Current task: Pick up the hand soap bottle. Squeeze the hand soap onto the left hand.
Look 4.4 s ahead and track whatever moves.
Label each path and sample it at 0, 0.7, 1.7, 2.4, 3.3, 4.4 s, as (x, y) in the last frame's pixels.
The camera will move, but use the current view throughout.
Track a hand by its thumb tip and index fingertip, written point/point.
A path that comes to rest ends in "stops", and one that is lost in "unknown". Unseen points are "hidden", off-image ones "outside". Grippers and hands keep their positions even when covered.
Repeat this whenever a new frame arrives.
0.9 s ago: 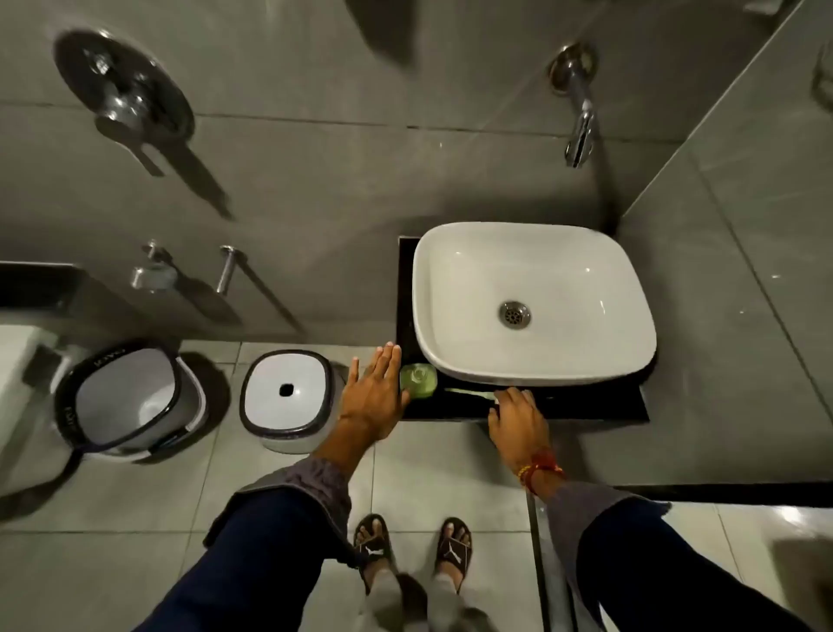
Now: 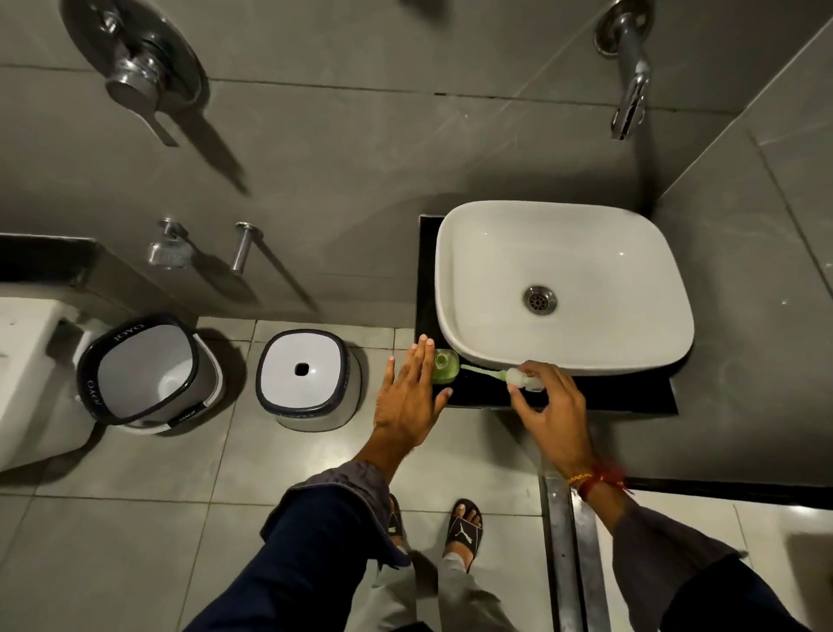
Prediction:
white soap pump with tube: (515, 378) (444, 364) (441, 354) (440, 359) (443, 353) (447, 357)
right hand: (514, 389)/(522, 371) (440, 369)/(444, 352) (423, 352)/(447, 356) (432, 360)/(445, 352) (431, 356)/(451, 349) (428, 357)/(446, 370)

